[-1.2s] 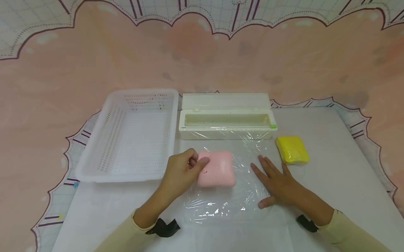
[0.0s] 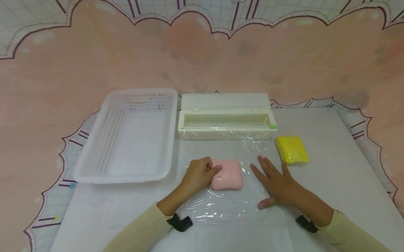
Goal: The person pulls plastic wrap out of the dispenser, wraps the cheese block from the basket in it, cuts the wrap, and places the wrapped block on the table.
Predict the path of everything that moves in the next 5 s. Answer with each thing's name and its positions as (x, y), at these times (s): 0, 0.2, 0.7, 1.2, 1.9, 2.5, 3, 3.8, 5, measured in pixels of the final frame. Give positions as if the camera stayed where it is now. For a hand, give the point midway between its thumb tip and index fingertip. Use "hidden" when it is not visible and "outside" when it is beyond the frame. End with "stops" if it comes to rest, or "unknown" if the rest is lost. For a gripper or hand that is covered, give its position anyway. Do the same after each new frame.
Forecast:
left hand: (212, 170) (212, 171) (212, 178) (212, 178) (212, 178) (211, 178) (193, 192) (183, 222) (186, 213)

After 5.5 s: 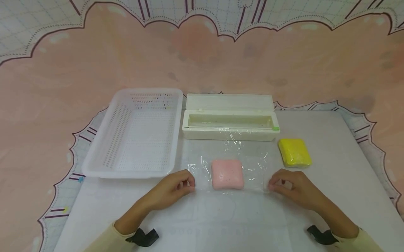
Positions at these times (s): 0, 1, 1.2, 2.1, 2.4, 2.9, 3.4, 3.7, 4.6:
pink cheese block: (227, 174) (227, 174) (227, 174) (226, 173) (226, 173) (227, 164) (228, 152) (227, 148) (227, 145)
clear plastic wrap sheet: (229, 167) (228, 164) (228, 165) (228, 165) (228, 165) (228, 158) (228, 150) (227, 146) (227, 145)
left hand: (190, 189) (188, 169) (192, 168) (216, 180) (215, 176) (214, 161) (215, 149) (215, 142) (214, 137)
right hand: (264, 187) (259, 178) (260, 176) (228, 182) (227, 179) (228, 162) (228, 150) (229, 142) (234, 139)

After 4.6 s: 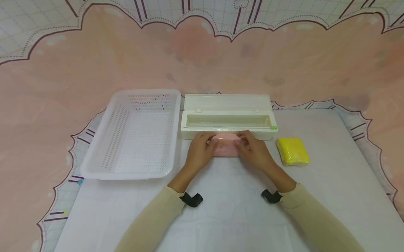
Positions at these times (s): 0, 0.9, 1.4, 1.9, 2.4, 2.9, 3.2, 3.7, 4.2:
green sliding cutter: (273, 127) (273, 127) (273, 127) hidden hidden hidden hidden hidden (211, 128)
left hand: (212, 137) (261, 125) (266, 127) (261, 127) (256, 125) (231, 122) (221, 125) (219, 124) (199, 121)
right hand: (232, 138) (265, 126) stops

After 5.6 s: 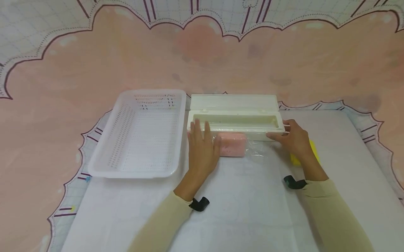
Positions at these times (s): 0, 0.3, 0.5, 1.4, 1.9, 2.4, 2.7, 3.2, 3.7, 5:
pink cheese block: (231, 144) (232, 144) (232, 144) (233, 149) (238, 171) (241, 183) (241, 183) (236, 178) (229, 166) (229, 164)
clear plastic wrap sheet: (232, 145) (234, 144) (233, 144) (233, 149) (238, 171) (238, 185) (238, 185) (235, 180) (231, 169) (229, 163)
left hand: (207, 130) (220, 140) (220, 139) (222, 142) (224, 163) (223, 168) (230, 174) (222, 175) (216, 167) (224, 183)
right hand: (270, 127) (266, 125) (242, 140) (238, 141) (239, 154) (234, 163) (231, 171) (237, 158) (233, 162) (230, 175)

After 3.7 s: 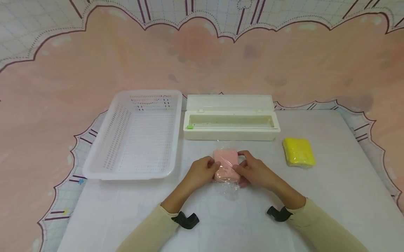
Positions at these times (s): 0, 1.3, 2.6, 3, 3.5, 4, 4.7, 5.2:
clear plastic wrap sheet: (227, 169) (226, 163) (227, 161) (227, 162) (227, 162) (227, 162) stops
left hand: (213, 166) (221, 182) (218, 174) (218, 173) (217, 172) (215, 173) (207, 163) (213, 162)
right hand: (230, 162) (226, 174) (226, 169) (225, 168) (227, 169) (233, 169) (239, 168) (238, 169)

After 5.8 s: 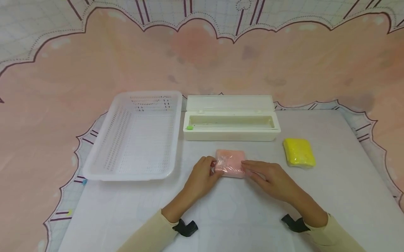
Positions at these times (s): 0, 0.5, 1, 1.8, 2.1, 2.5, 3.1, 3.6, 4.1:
left hand: (215, 167) (212, 160) (215, 159) (218, 171) (220, 174) (223, 177) (221, 175) (222, 165) (221, 171)
right hand: (240, 170) (240, 171) (239, 173) (236, 182) (233, 189) (232, 182) (229, 182) (228, 169) (228, 174)

